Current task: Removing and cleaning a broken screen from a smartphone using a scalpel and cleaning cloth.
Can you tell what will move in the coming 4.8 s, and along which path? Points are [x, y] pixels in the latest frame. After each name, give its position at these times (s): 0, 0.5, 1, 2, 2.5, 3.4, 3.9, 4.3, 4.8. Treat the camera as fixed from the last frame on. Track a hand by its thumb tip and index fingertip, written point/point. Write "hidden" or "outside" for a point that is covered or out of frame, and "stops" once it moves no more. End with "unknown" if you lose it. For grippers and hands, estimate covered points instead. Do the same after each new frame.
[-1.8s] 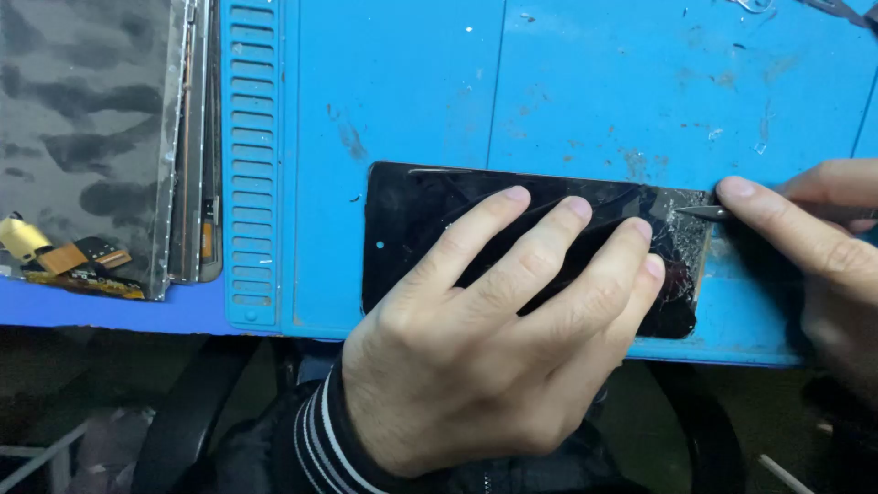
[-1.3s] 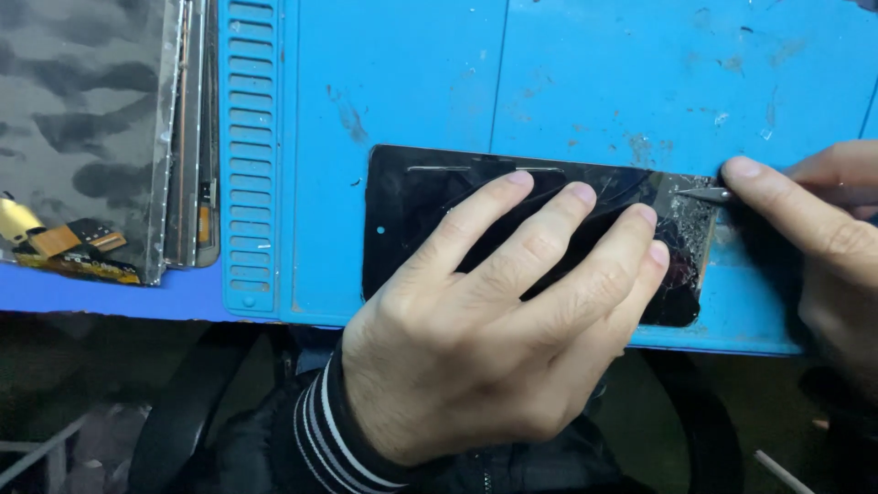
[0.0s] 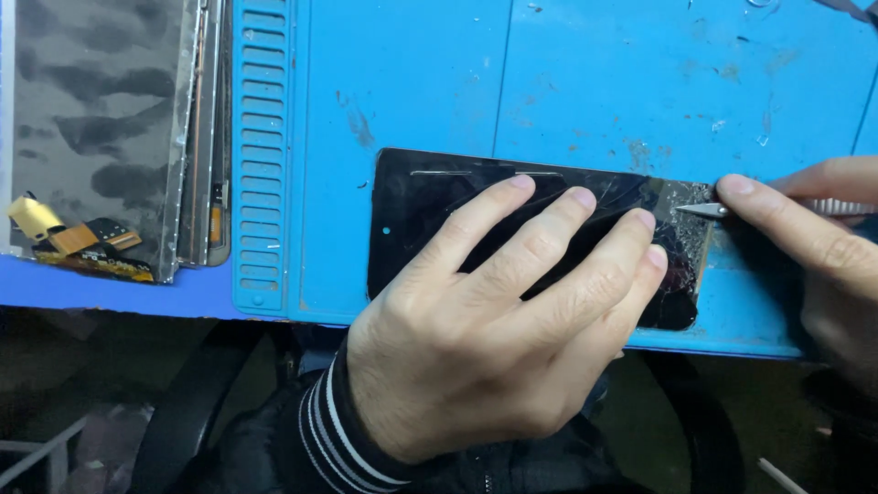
metal scalpel: [805, 209] [802, 205] [807, 201] [702, 180] [737, 188] [836, 179] [800, 204] [797, 185] [809, 168]
left hand: [632, 284]/[657, 243] [629, 291]/[658, 244] [640, 291]/[664, 245] [650, 228]/[699, 208] [645, 227]/[703, 210] [681, 337]/[680, 160] [659, 309]/[654, 177] [647, 254]/[639, 184] [624, 185]/[628, 181]
right hand: [789, 244]/[724, 189] [783, 241]/[721, 190] [800, 220]/[726, 185] [705, 214]/[646, 183] [729, 226]/[681, 182] [778, 175]/[765, 134] [775, 245]/[724, 197] [792, 229]/[721, 173] [797, 198]/[749, 152]

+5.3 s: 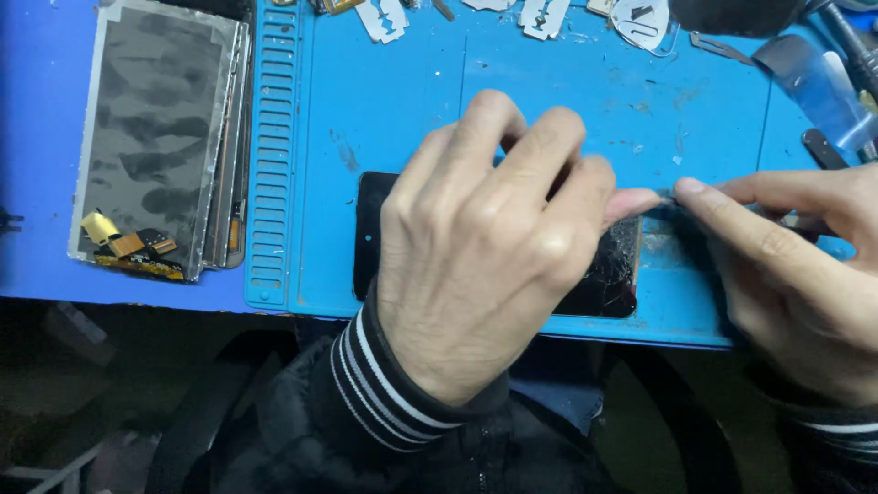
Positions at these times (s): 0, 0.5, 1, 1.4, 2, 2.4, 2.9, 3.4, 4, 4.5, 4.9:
metal scalpel: [757, 215] [725, 216] [724, 214] [721, 212] [718, 213] [724, 201] [712, 212] [734, 192] [705, 206] [726, 211] [742, 234]
left hand: [642, 173]/[563, 198] [601, 311]/[563, 243] [596, 305]/[560, 240] [588, 308]/[561, 247] [586, 305]/[558, 246] [588, 305]/[567, 234] [585, 308]/[565, 240] [588, 297]/[577, 222] [620, 330]/[580, 248] [616, 287]/[576, 258] [675, 221]/[633, 243]
right hand: [737, 240]/[677, 190] [740, 269]/[657, 201] [740, 266]/[659, 199] [724, 250]/[649, 194] [733, 263]/[657, 201] [707, 222]/[659, 182] [719, 257]/[648, 198] [734, 245]/[678, 168] [709, 238]/[657, 181] [717, 252]/[681, 204] [725, 258]/[703, 212]

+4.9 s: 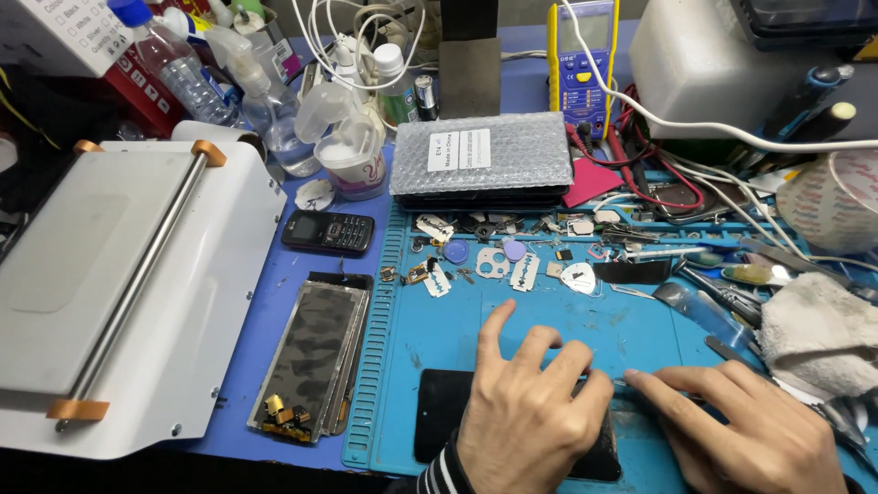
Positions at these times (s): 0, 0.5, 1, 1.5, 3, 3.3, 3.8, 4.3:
metal scalpel: [680, 397] [694, 397] [696, 387] [688, 401] [718, 400] [719, 394] [716, 404] [716, 406]
left hand: [596, 380]/[578, 395] [568, 357]/[566, 356] [528, 371]/[505, 378] [568, 457]/[527, 371] [557, 418]/[517, 356] [565, 432]/[522, 360] [564, 433]/[522, 360] [559, 426]/[522, 356]
right hand: [682, 417]/[644, 381] [687, 412]/[650, 377] [679, 389]/[653, 358] [719, 450]/[640, 385] [723, 443]/[678, 394] [725, 424]/[679, 387] [732, 442]/[666, 396] [722, 449]/[668, 400]

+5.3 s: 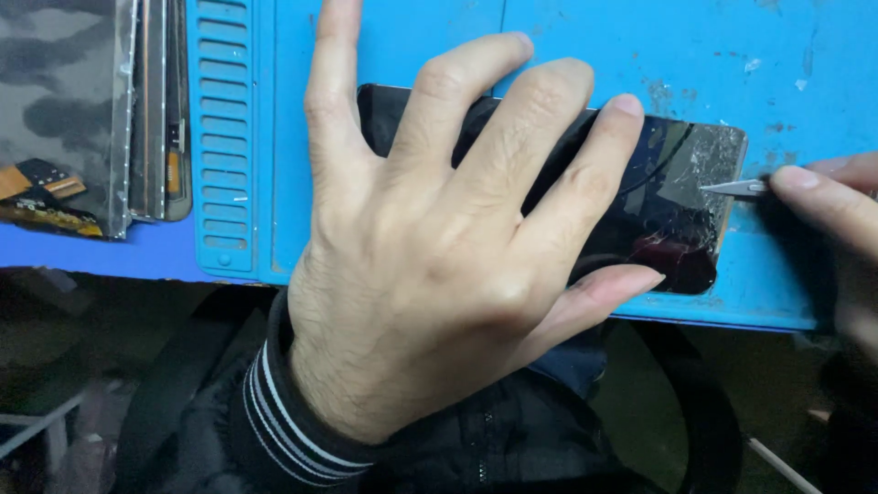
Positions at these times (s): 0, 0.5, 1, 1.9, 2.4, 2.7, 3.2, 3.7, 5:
left hand: [651, 271]/[622, 122] [650, 265]/[614, 121] [668, 266]/[635, 116] [666, 267]/[629, 120] [662, 277]/[627, 124] [663, 278]/[623, 131] [662, 282]/[625, 136] [664, 275]/[618, 126] [661, 271]/[626, 121]

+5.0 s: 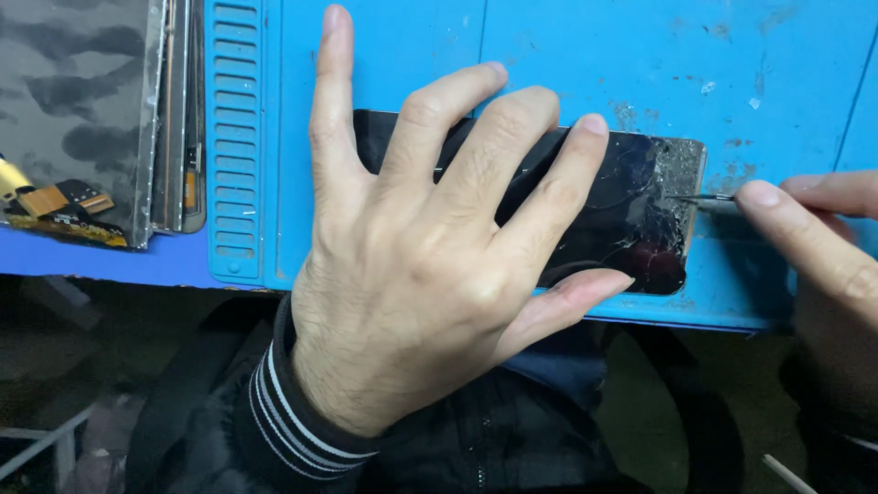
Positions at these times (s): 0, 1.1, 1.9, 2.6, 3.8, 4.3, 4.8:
metal scalpel: [805, 207] [738, 208] [746, 234] outside hidden hidden [781, 214]
left hand: [635, 264]/[594, 124] [554, 202]/[599, 167] [775, 248]/[775, 255] [690, 287]/[683, 98] [677, 328]/[607, 130] [664, 335]/[610, 129] [661, 340]/[616, 128]
right hand: [787, 240]/[751, 196] [686, 192]/[710, 201] [728, 272]/[698, 214] [851, 259]/[848, 200] unknown

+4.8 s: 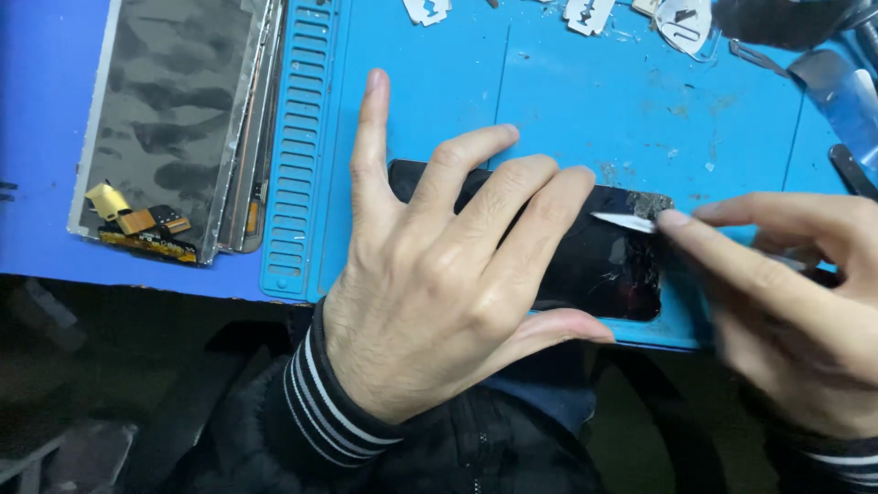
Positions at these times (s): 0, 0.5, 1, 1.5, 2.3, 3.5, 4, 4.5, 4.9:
metal scalpel: [722, 240] [737, 288] [766, 255] [706, 268] [664, 278] [770, 277] [783, 256] [775, 254] [773, 257]
left hand: [620, 335]/[582, 171] [642, 323]/[596, 165] [640, 322]/[608, 166] [637, 322]/[606, 153] [645, 338]/[581, 121] [658, 268]/[603, 158] [643, 262]/[597, 153] [635, 274]/[590, 164] [637, 278]/[594, 165]
right hand: [707, 280]/[667, 225] [748, 331]/[685, 275] [754, 287]/[723, 234] [714, 297]/[664, 243] [668, 299]/[621, 254] [751, 293]/[738, 255] [760, 274]/[753, 240] [750, 274]/[742, 238] [749, 278]/[740, 236]

